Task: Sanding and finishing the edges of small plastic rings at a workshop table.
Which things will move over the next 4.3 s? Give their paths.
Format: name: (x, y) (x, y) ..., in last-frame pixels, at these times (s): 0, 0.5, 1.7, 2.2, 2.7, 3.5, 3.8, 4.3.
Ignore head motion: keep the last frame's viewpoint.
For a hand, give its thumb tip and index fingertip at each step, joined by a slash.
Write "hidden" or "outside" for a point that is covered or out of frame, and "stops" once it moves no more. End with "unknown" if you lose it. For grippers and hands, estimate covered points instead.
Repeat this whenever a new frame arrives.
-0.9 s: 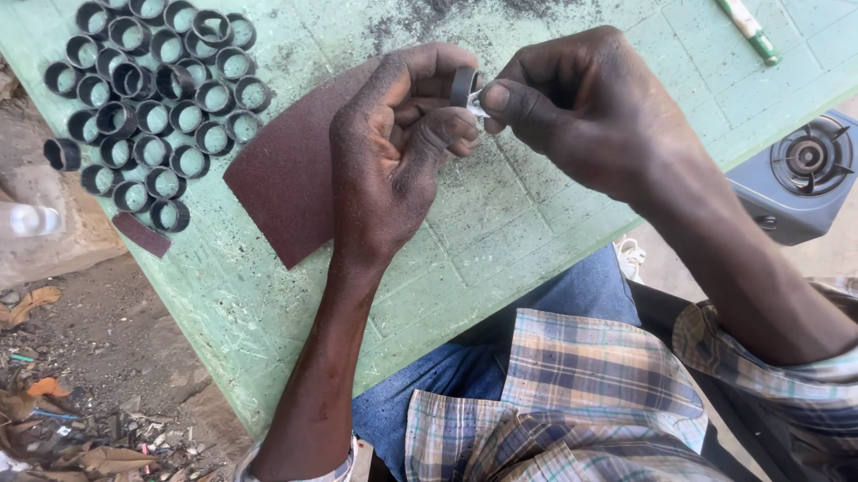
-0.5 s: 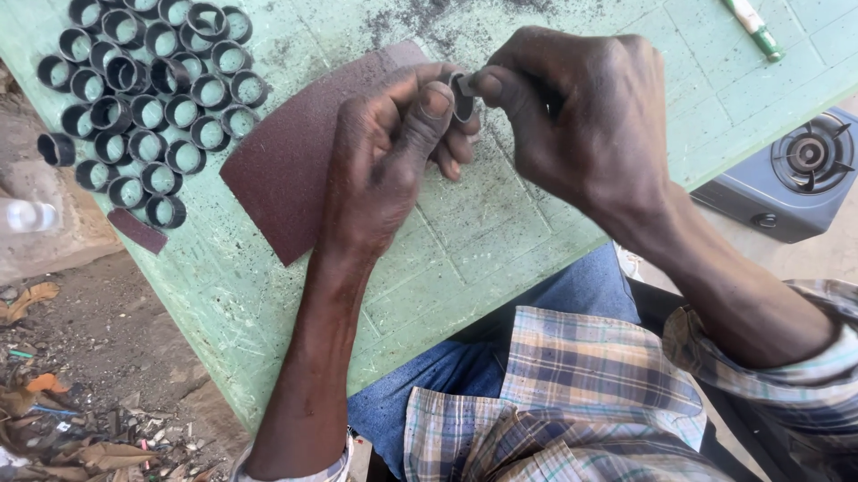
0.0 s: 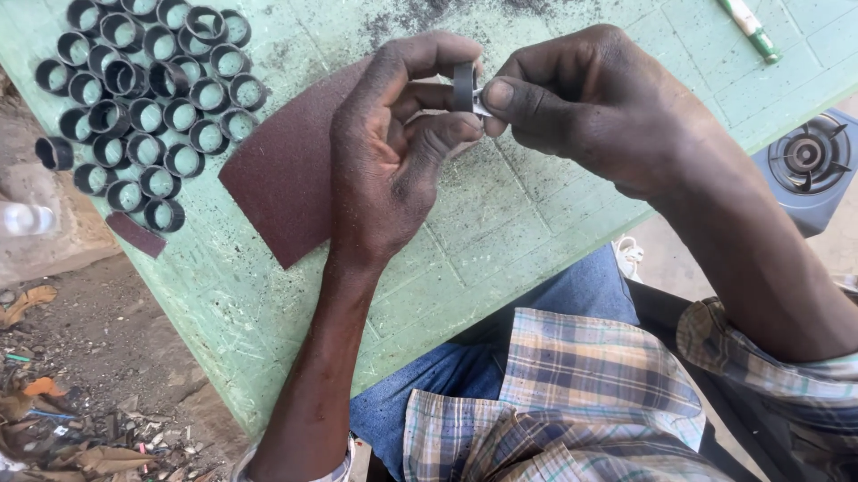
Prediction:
small black plastic ring: (464, 87) (457, 100) (453, 99) (452, 73) (447, 77) (455, 85) (448, 69) (440, 65)
small flat metal blade: (481, 104) (468, 92) (475, 95) (470, 69) (478, 32) (484, 50) (492, 10) (489, 3)
left hand: (483, 119)/(469, 66) (447, 104)/(467, 83) (424, 84)/(467, 80) (433, 94)/(443, 48) (448, 109)/(434, 41) (471, 114)/outside (455, 105)/(442, 48) (437, 95)/(435, 36)
right hand: (489, 105)/(498, 142) (482, 78)/(499, 96) (483, 83)/(495, 106) (483, 92)/(507, 79) (503, 50)/(531, 55) (490, 73)/(515, 62) (510, 49)/(531, 53) (509, 28)/(533, 33)

